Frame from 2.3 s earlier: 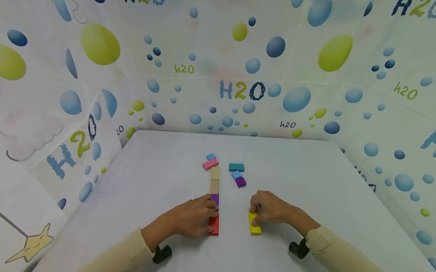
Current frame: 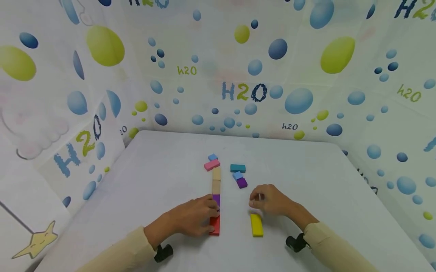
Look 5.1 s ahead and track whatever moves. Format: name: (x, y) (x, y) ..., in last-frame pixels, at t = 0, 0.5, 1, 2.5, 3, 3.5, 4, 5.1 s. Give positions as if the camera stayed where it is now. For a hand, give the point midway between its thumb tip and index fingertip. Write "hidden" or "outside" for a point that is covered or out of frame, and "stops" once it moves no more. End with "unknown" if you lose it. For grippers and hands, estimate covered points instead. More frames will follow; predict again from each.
teal rectangular block: (238, 168) (238, 168) (237, 168) (251, 175) (251, 175) (253, 179) (255, 188) (253, 203)
right hand: (244, 202) (240, 177) (239, 172) (249, 177) (248, 173) (249, 177) (250, 187) (248, 203)

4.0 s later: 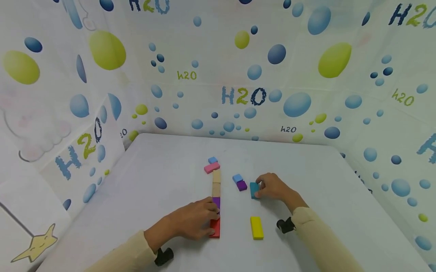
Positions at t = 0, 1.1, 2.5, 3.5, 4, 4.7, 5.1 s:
teal rectangular block: (255, 190) (253, 205) stops
pink rectangular block: (212, 167) (212, 167) (212, 167) (212, 167) (212, 167) (212, 166) (221, 164)
right hand: (250, 189) (247, 205) (248, 207) (230, 180) (216, 171) (199, 173) (208, 170)

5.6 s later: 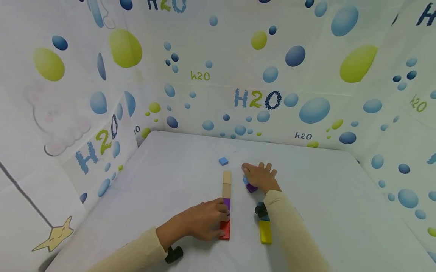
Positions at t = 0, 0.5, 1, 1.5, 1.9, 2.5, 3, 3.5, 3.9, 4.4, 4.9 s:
pink rectangular block: (247, 168) (261, 171) (276, 177) (278, 179) (274, 183) (256, 188) (245, 193) (242, 197) stops
right hand: (238, 167) (257, 171) (269, 177) (271, 180) (267, 183) (250, 190) (239, 195) (237, 201) (237, 200) (235, 202) (241, 194)

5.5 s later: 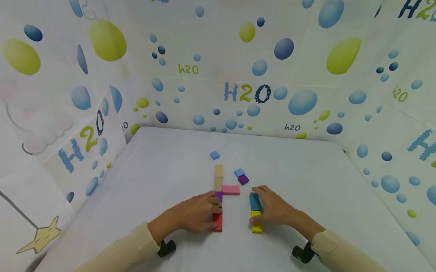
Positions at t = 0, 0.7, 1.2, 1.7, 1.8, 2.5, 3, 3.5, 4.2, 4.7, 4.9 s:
right hand: (244, 205) (248, 209) (248, 211) (248, 211) (248, 211) (245, 202) (238, 179) (231, 165) (205, 162) (207, 161) (212, 161)

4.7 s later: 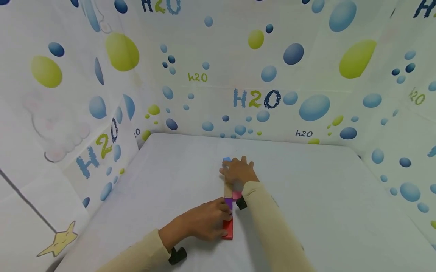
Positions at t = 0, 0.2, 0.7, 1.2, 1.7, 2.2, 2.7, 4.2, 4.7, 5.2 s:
small light blue block: (227, 159) (231, 160) (240, 167) (256, 170) (261, 176) (266, 184) (264, 190) (255, 193) stops
right hand: (217, 166) (221, 166) (232, 168) (247, 174) (252, 179) (257, 188) (257, 195) (250, 193) stops

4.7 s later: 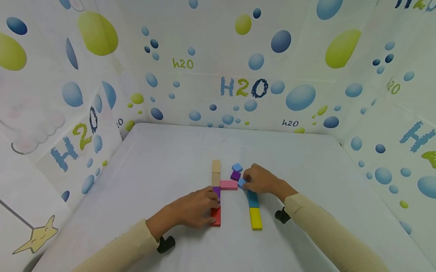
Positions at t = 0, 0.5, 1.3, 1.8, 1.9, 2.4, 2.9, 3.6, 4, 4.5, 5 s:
small light blue block: (237, 167) (237, 167) (237, 167) (237, 167) (237, 167) (237, 167) (237, 167) (238, 168) (241, 169) (249, 173) (253, 178)
right hand: (238, 184) (238, 183) (239, 185) (237, 185) (237, 185) (236, 185) (234, 172) (232, 168) (236, 169) (243, 173) (247, 179)

